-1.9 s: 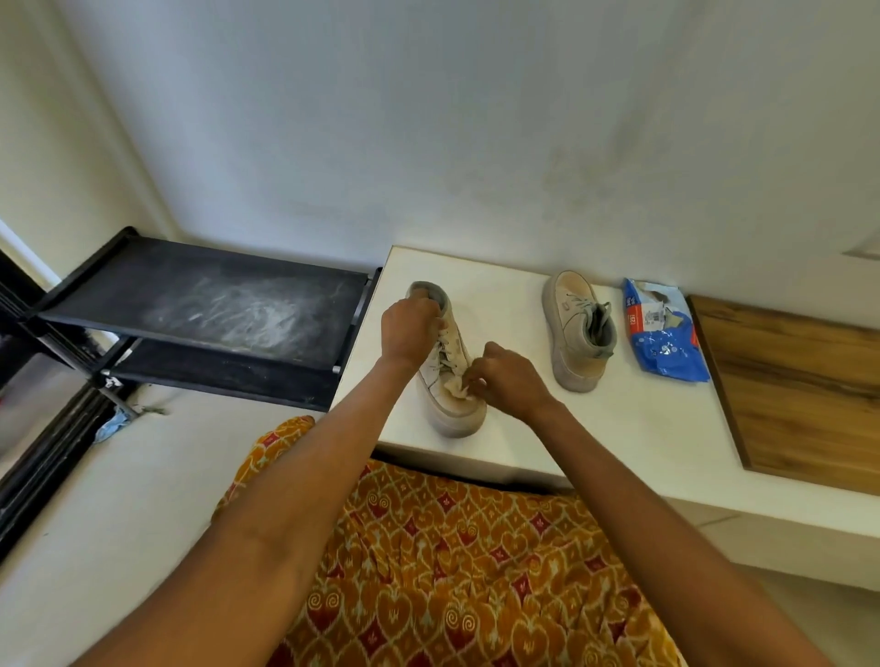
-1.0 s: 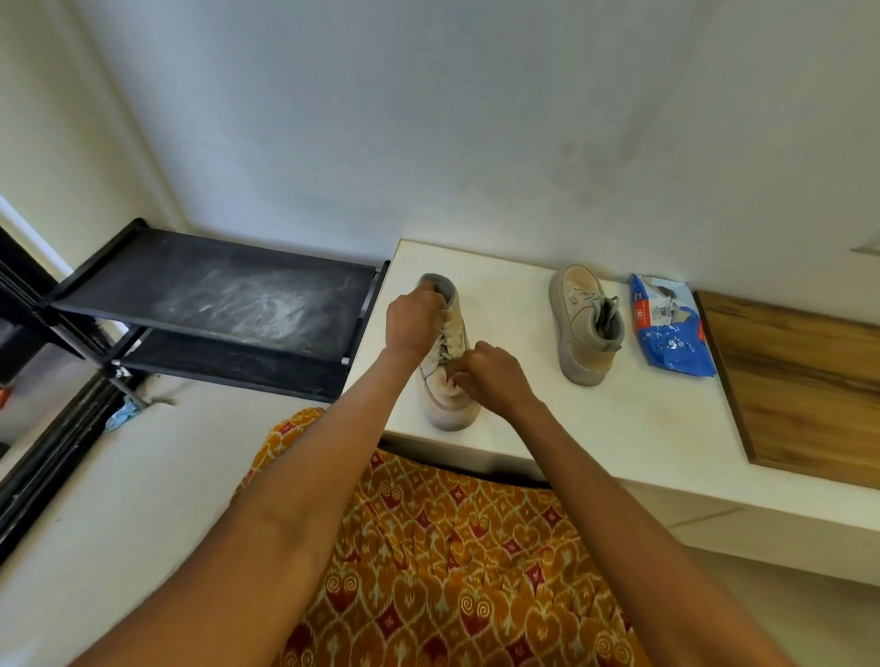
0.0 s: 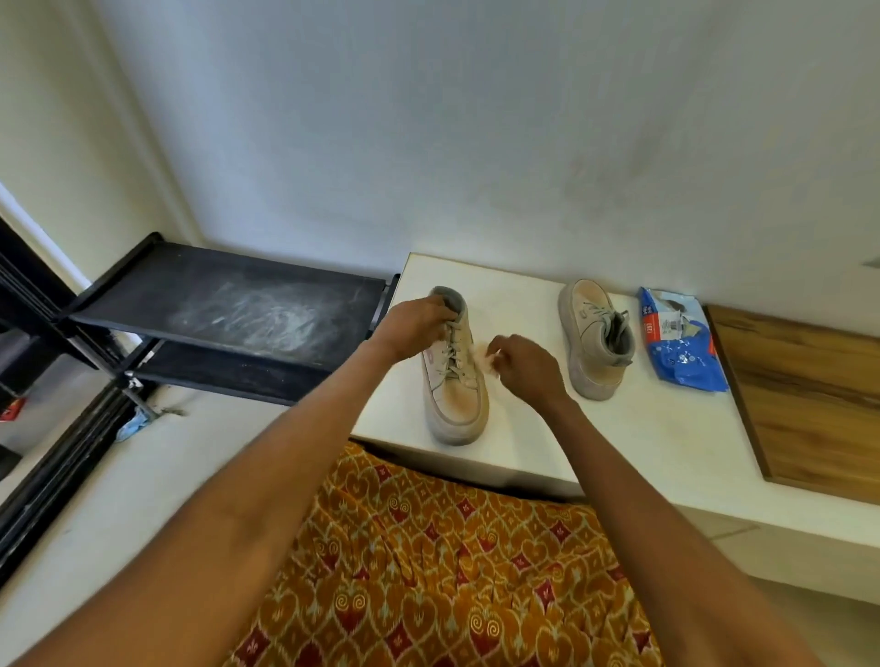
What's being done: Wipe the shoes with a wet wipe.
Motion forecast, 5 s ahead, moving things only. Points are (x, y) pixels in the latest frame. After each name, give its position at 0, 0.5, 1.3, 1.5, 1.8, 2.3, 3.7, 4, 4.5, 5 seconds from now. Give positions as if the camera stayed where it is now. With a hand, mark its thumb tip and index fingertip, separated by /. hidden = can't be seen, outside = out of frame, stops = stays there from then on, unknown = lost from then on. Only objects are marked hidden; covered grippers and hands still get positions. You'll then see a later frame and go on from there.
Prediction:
beige lace-up sneaker: (454, 369) (453, 371) (459, 359) (452, 358) (444, 356) (438, 351) (451, 344) (455, 344) (457, 344) (484, 339)
crumpled wet wipe: (485, 359) (488, 373) (515, 380) (514, 376) (517, 360) (464, 363) (461, 365) (446, 377) (470, 370) (478, 401)
left hand: (446, 326)/(452, 321) (445, 324)/(446, 318) (416, 318)/(426, 318) (415, 323)/(419, 324) (407, 363)/(418, 332) (433, 377)/(424, 331) (404, 348)/(412, 341) (413, 355)/(421, 351) (416, 361)/(426, 357) (481, 377)/(484, 370)
right hand: (498, 356)/(489, 353) (497, 380)/(499, 388) (522, 390)/(522, 392) (520, 389)/(525, 386) (523, 373)/(522, 370) (456, 377)/(462, 364) (471, 369)/(461, 368) (444, 379)/(447, 376) (456, 372)/(456, 371) (467, 409)/(469, 401)

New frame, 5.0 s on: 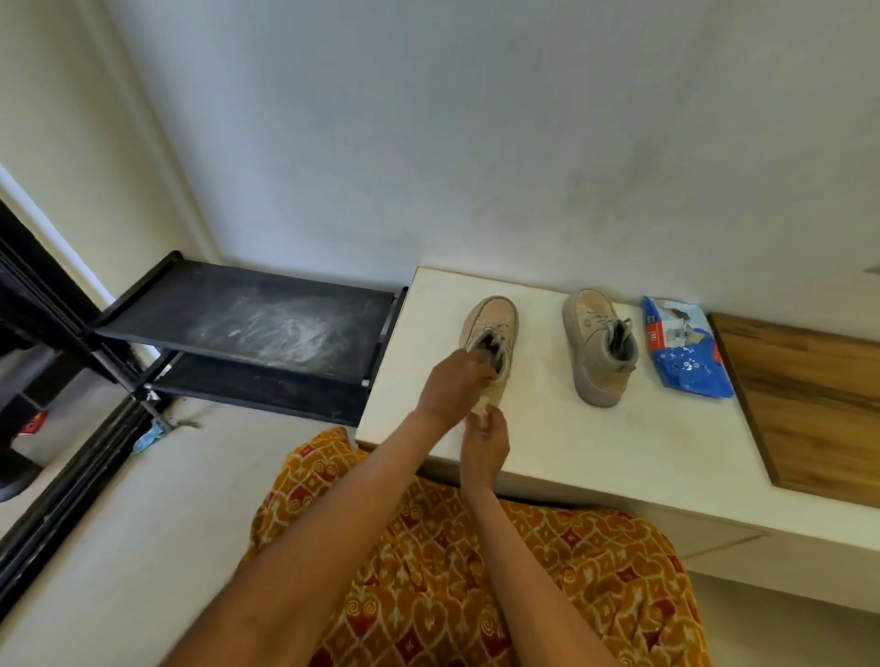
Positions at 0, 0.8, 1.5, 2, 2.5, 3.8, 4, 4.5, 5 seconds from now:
beige lace-up sneaker: (490, 347) (488, 355) (485, 361) stops
crumpled wet wipe: (485, 407) (523, 401) (500, 410) (441, 392) (455, 350) (446, 355) (449, 328) (451, 358) (437, 349)
left hand: (488, 383)/(491, 376) (498, 374)/(501, 369) (488, 380)/(472, 377) (429, 378)/(428, 384) (452, 345)/(462, 361) (441, 357)/(433, 347) (438, 335)/(435, 325) (447, 370)/(449, 362) (433, 345)/(430, 343)
right hand: (474, 415)/(477, 407) (535, 408)/(535, 398) (508, 417)/(505, 405) (528, 407)/(523, 391) (498, 399)/(508, 375) (514, 374)/(513, 357) (509, 365)/(509, 354) (502, 371)/(500, 359) (506, 372)/(506, 356)

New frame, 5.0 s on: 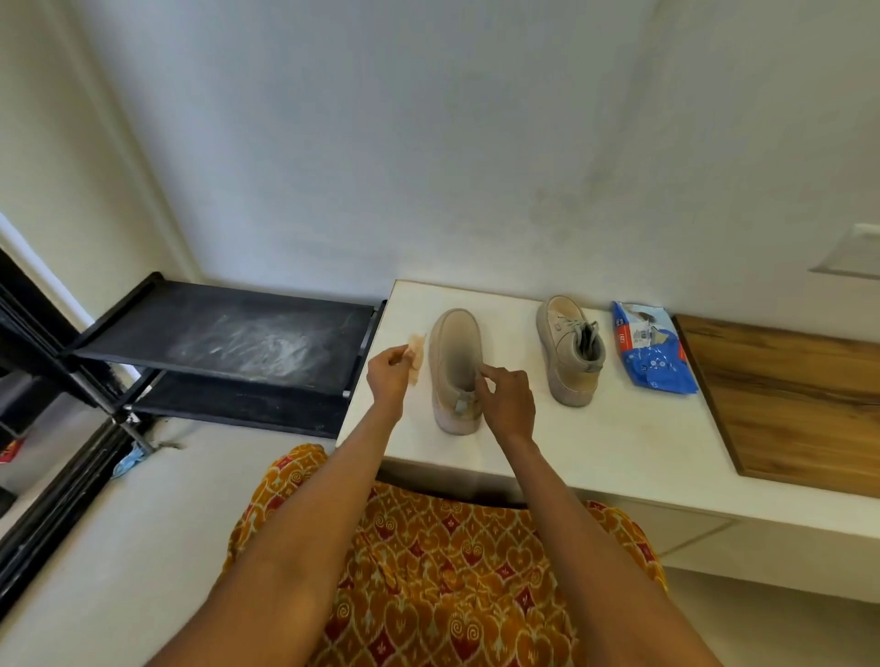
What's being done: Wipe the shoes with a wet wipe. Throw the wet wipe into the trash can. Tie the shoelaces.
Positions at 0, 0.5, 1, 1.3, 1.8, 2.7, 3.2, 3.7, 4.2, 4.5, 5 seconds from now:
beige lace-up sneaker: (457, 370) (468, 358) (467, 357) (466, 361) (475, 368) (473, 377) stops
crumpled wet wipe: (415, 356) (436, 318) (447, 341) (430, 341) (467, 389) (808, 594) outside hidden hidden hidden hidden
left hand: (411, 353)/(409, 351) (434, 324)/(432, 318) (445, 354)/(444, 350) (430, 355)/(427, 350) (467, 404)/(465, 393) (804, 581)/(799, 587) outside outside (709, 577)/(740, 597) (582, 400)/(596, 407) (474, 370)/(477, 352)
right hand: (481, 375)/(481, 360) (511, 356)/(494, 343) (508, 355)/(495, 342) (506, 355)/(496, 345) (513, 374)/(505, 358) (822, 604)/(811, 587) outside outside (747, 592)/(722, 593) (602, 406)/(587, 416) (484, 382)/(482, 360)

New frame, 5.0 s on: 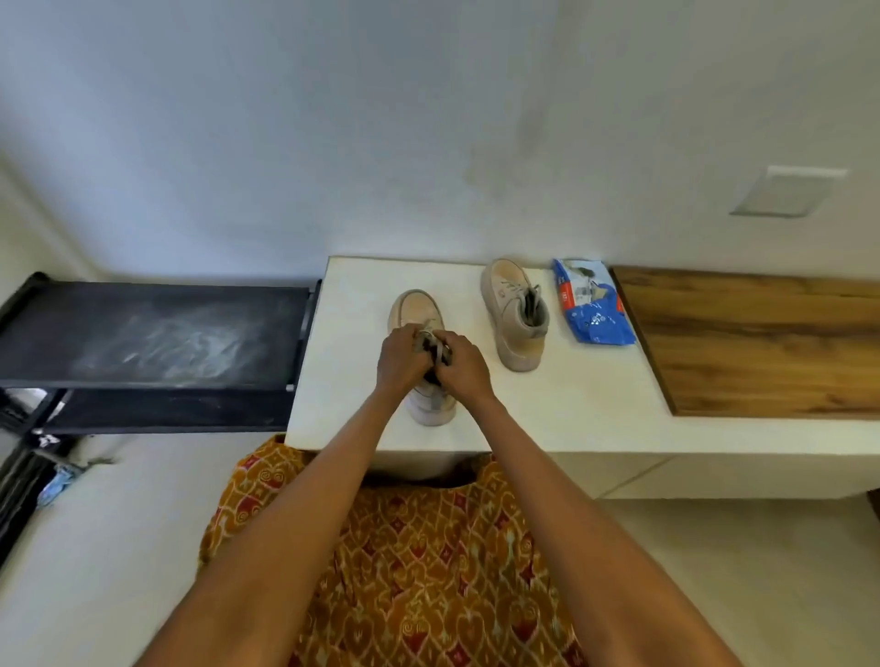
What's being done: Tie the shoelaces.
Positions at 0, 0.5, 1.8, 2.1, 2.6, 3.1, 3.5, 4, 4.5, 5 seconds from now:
beige lace-up sneaker: (422, 358) (418, 411) (414, 428) (414, 429) (416, 427) (418, 428) (415, 427) (417, 427) (416, 423) (418, 414)
left hand: (422, 351)/(423, 331) (405, 385)/(411, 381) (362, 103)/(413, 122) (416, 77)/(459, 92) (425, 134)/(470, 163) (403, 113)/(440, 122) (388, 84)/(447, 94) (422, 158)/(466, 216) (427, 295)/(446, 295) (338, 309)/(333, 314)
right hand: (432, 363)/(429, 340) (438, 391)/(435, 389) (424, 158)/(395, 176) (415, 132)/(392, 172) (463, 121)/(449, 98) (433, 253)/(413, 259) (441, 255)/(415, 264) (435, 247)/(426, 284) (434, 287)/(424, 282) (487, 316)/(477, 317)

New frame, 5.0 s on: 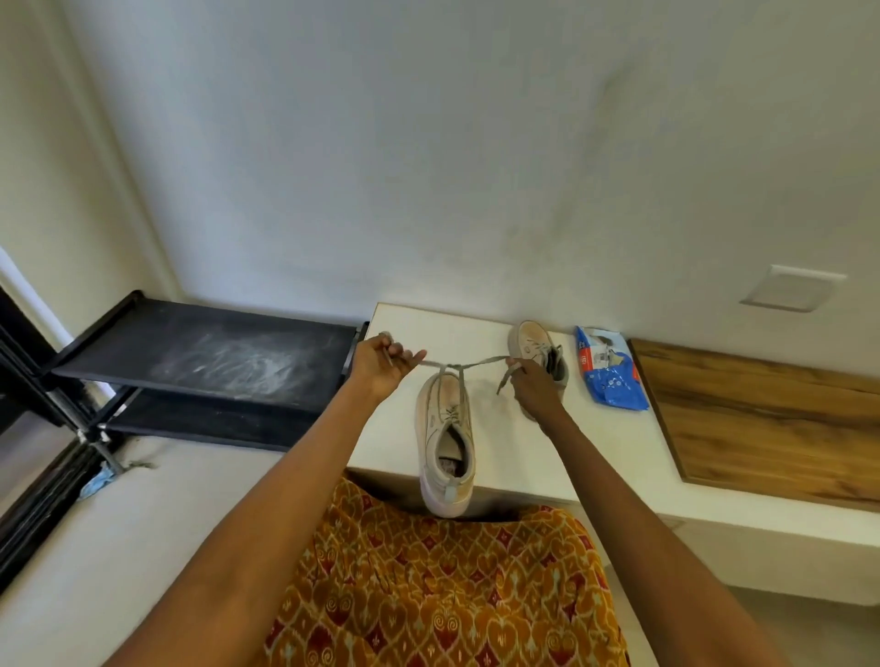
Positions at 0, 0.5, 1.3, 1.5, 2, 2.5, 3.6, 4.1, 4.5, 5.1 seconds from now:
left hand: (392, 343)/(389, 345) (430, 419)/(410, 436) (448, 420)/(446, 420) (448, 418)/(447, 419) (438, 416)/(435, 417) (460, 384)/(455, 398) (452, 421)/(463, 414) (442, 392)/(443, 384) (395, 386)/(407, 379) (461, 409)/(453, 407)
right hand: (515, 363)/(506, 363) (530, 381)/(517, 384) (468, 410)/(476, 450) (456, 414)/(459, 429) (458, 406)/(456, 419) (448, 406)/(448, 429) (466, 406)/(455, 409) (452, 412)/(454, 411) (515, 403)/(504, 408) (506, 405)/(500, 442)

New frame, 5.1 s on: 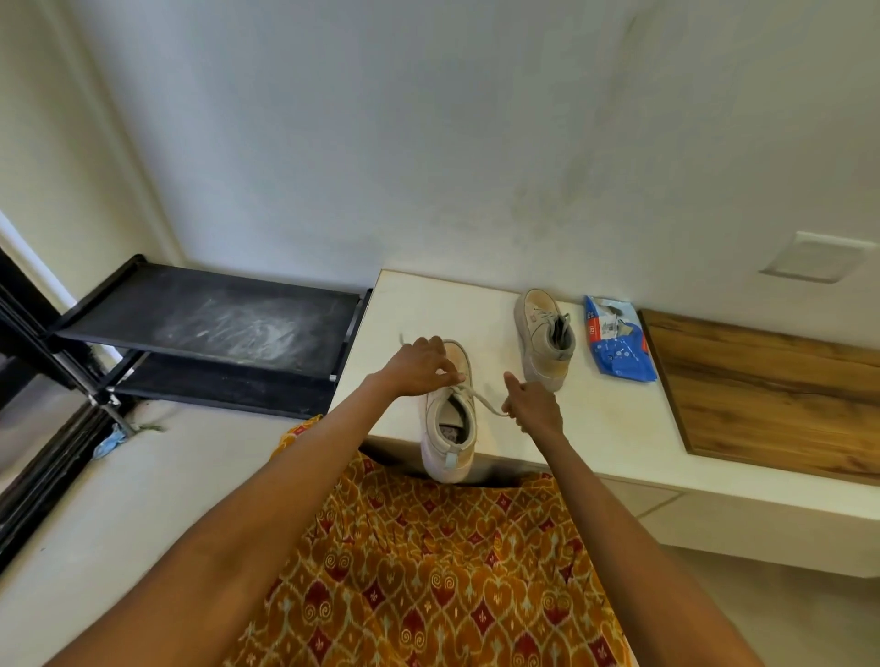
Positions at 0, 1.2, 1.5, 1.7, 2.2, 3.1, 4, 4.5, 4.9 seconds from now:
left hand: (462, 377)/(455, 375) (434, 384)/(449, 390) (440, 395)/(451, 395) (455, 390)/(449, 388) (452, 385)/(450, 392) (455, 384)/(450, 395) (454, 395)/(449, 392) (453, 383)/(452, 378) (452, 385)/(451, 382)
right hand: (508, 374)/(502, 411) (510, 350)/(499, 364) (519, 335)/(511, 353) (460, 399)/(457, 404) (462, 397)/(461, 396) (490, 364)/(491, 380) (465, 391)/(465, 387) (488, 361)/(480, 363) (459, 389)/(454, 389)

